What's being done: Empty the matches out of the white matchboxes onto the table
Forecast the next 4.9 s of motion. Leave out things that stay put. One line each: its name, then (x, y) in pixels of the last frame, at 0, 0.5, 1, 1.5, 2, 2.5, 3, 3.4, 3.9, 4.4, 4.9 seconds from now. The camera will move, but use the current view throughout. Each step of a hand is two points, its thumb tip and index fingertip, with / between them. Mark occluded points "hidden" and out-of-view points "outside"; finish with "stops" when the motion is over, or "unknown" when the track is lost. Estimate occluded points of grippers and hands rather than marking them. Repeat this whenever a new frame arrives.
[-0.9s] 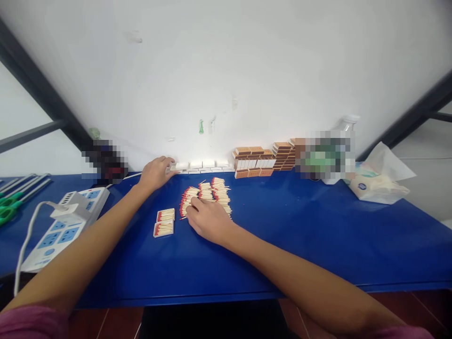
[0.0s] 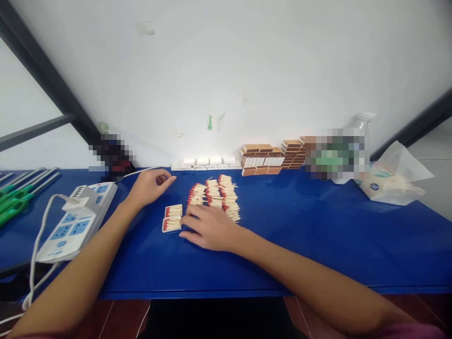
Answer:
white matchbox tray: (172, 224) (183, 225) (193, 222) (190, 225) (190, 220) stops
left hand: (176, 177)/(171, 180) (190, 188)/(187, 190) (195, 196)/(191, 199) (193, 194)/(189, 197) (193, 194)/(188, 197) (192, 193)/(187, 196) (191, 193)/(187, 196) (191, 193)/(187, 196) (192, 194)/(188, 197) (192, 196)/(190, 199) (193, 198)/(191, 199)
right hand: (181, 232)/(185, 223) (187, 230)/(191, 229) (197, 232)/(194, 227) (190, 232)/(190, 231) (188, 235)/(191, 233) (197, 216)/(202, 216) (182, 233)/(184, 230) (184, 230)/(192, 227) (191, 223)/(196, 222) (194, 226)/(199, 222) (195, 227)/(200, 222)

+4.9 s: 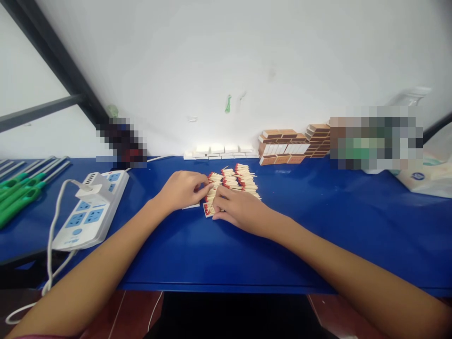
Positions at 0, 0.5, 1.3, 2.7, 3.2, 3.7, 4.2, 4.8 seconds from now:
white matchbox tray: (210, 209) (213, 208) (212, 201) (211, 197) (213, 196) (214, 189) (212, 183) (194, 178)
left hand: (210, 186)/(207, 188) (212, 187)/(212, 187) (209, 210)/(202, 207) (207, 192)/(199, 199) (206, 192)/(203, 197) (210, 202)/(211, 185) (212, 188)/(206, 185) (196, 169)/(183, 181)
right hand: (213, 217)/(218, 213) (216, 212)/(222, 210) (216, 200)/(216, 198) (218, 203)/(210, 191) (220, 201)/(212, 192) (220, 197)/(213, 185) (215, 194)/(217, 182) (213, 202)/(216, 200)

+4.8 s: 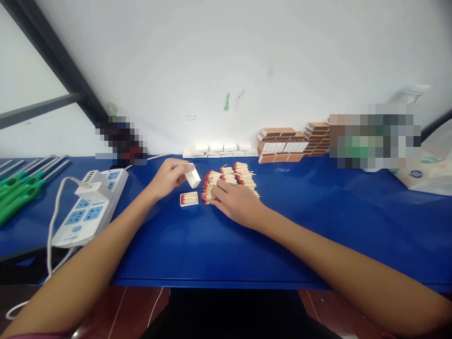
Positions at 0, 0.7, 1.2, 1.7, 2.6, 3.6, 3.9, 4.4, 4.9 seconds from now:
white matchbox tray: (192, 176) (194, 189) (206, 186) (216, 175) (209, 141) (216, 145) stops
white matchbox tray: (189, 199) (189, 199) (189, 199) (189, 199) (189, 199) (190, 198) (189, 191) (235, 198) (235, 191)
left hand: (194, 166)/(181, 179) (204, 174)/(187, 186) (208, 172)/(200, 183) (208, 180)/(212, 180) (206, 142)/(206, 144) (201, 193)/(196, 183) (193, 201)/(187, 193) (235, 207)/(232, 203) (229, 196)/(230, 193)
right hand: (211, 200)/(215, 198) (203, 194)/(205, 189) (211, 184)/(216, 195) (224, 177)/(226, 187) (223, 179)/(225, 185) (224, 182)/(227, 187) (238, 167)/(241, 176) (242, 212)/(235, 200) (241, 198)/(237, 193)

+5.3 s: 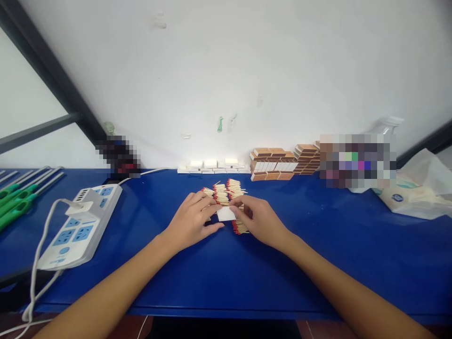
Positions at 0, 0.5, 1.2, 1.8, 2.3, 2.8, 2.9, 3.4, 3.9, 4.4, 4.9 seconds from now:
white matchbox tray: (226, 214) (225, 212) (205, 178) (211, 176) (212, 173) (215, 151) (217, 154) (218, 159) stops
left hand: (223, 222)/(222, 209) (225, 219)/(224, 207) (202, 177)/(204, 183) (203, 172)/(205, 170) (209, 179)/(214, 173) (210, 156)/(212, 155) (212, 157)/(215, 155) (216, 164)/(217, 165) (204, 241)/(210, 193) (206, 224)/(210, 207) (200, 223)/(193, 215)
right hand: (233, 208)/(230, 209) (238, 204)/(235, 205) (238, 214)/(236, 217) (239, 213)/(238, 217) (240, 210)/(237, 213) (240, 210)/(238, 213) (240, 211)/(238, 214) (241, 210)/(239, 214) (239, 219)/(244, 213) (235, 219)/(236, 222) (235, 220)/(235, 224)

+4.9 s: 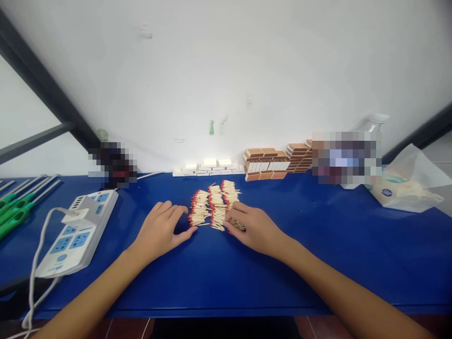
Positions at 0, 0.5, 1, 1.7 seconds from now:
left hand: (194, 226)/(186, 218) (233, 255)/(219, 253) (188, 188)/(188, 189) (188, 192)/(187, 192)
right hand: (228, 221)/(227, 225) (228, 222)/(226, 226) (253, 183)/(251, 185) (252, 191)/(250, 192)

